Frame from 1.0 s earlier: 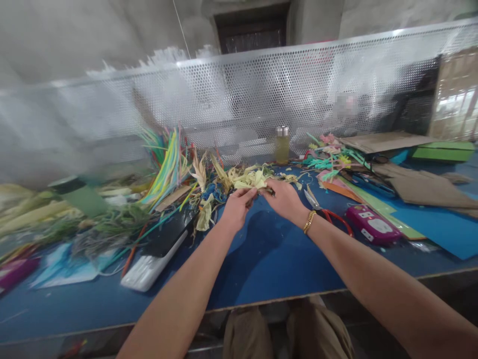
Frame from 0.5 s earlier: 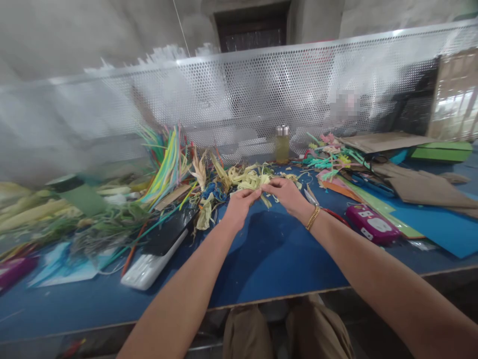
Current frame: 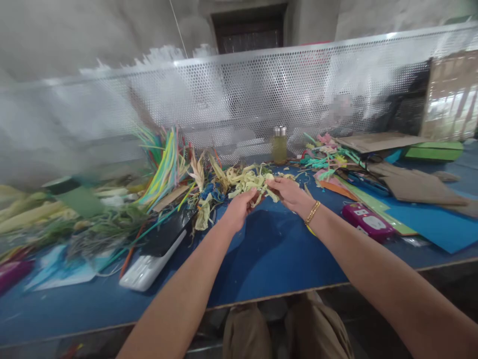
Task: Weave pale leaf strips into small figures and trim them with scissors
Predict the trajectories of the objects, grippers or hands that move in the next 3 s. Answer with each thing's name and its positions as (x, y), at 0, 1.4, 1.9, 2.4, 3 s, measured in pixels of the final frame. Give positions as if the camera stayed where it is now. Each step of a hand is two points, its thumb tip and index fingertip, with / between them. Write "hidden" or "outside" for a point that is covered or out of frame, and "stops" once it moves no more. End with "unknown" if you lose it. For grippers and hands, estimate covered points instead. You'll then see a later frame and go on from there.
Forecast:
small woven pale leaf figure: (263, 187) (253, 189) (255, 185) (257, 189) (259, 208)
left hand: (258, 188)/(262, 193) (255, 191)/(250, 190) (259, 195)/(252, 189) unknown
right hand: (265, 181)/(269, 187) (255, 198)/(259, 199) (258, 199)/(265, 190) (256, 203)/(258, 188) (258, 193)/(260, 195)

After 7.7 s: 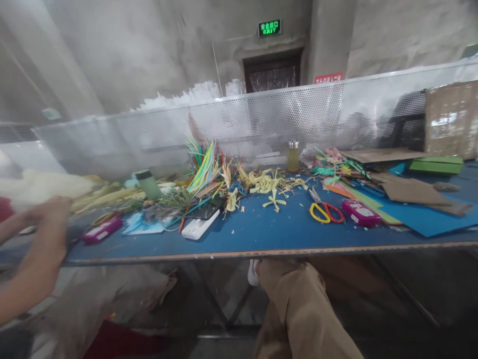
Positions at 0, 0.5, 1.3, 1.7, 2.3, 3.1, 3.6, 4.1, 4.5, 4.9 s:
small woven pale leaf figure: (274, 201) (274, 201) (272, 200) (267, 184) (264, 185) (267, 191) (266, 191) (267, 187) stops

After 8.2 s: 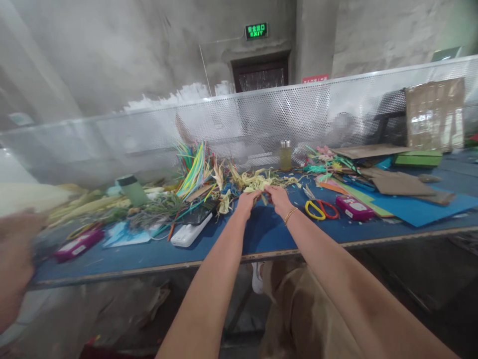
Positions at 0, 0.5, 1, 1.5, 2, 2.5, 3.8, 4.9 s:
left hand: (262, 191)/(260, 196) (262, 189)/(262, 193) (263, 190)/(261, 194) (261, 189)/(259, 187) (258, 189)/(255, 190) (262, 191)/(257, 192) (257, 188)/(252, 186) (265, 194)/(259, 196)
right hand: (263, 186)/(265, 190) (260, 187)/(263, 191) (264, 185)/(265, 189) (266, 186)/(268, 188) (256, 192)/(258, 194) (260, 196)/(260, 196) (265, 191)/(263, 190) (262, 186)/(267, 191)

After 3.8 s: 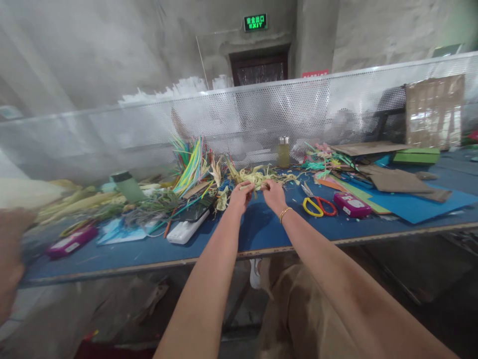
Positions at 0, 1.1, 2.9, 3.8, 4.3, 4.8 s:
small woven pale leaf figure: (258, 184) (260, 191) (265, 208) stops
wide pale husk leaf: (222, 199) (222, 199) (224, 195) (261, 188) (262, 186) (260, 184)
left hand: (255, 184)/(249, 183) (263, 191)/(257, 192) (233, 180)/(228, 182) (263, 188)/(258, 188) (262, 188)/(256, 188) unknown
right hand: (263, 187)/(260, 187) (259, 183)/(265, 188) (269, 186)/(268, 184) (263, 183)/(263, 184) (267, 182)/(265, 184) (272, 180)/(271, 180)

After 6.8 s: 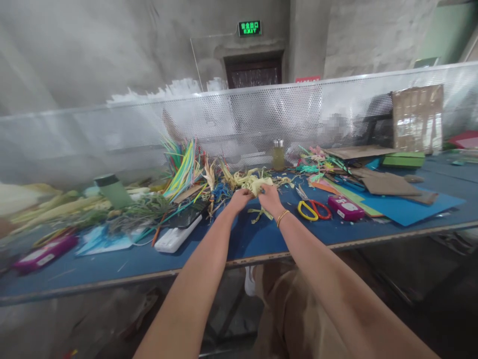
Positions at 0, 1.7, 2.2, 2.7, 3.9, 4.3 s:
wide pale husk leaf: (255, 186) (263, 185) (286, 177) (251, 182) (219, 186) (249, 182)
left hand: (255, 197)/(250, 199) (262, 193)/(261, 186) (226, 176)/(232, 181) (255, 188)/(255, 186) (226, 183)/(228, 188) (252, 186)/(250, 190)
right hand: (260, 194)/(255, 192) (259, 186)/(260, 185) (277, 184)/(278, 185) unknown

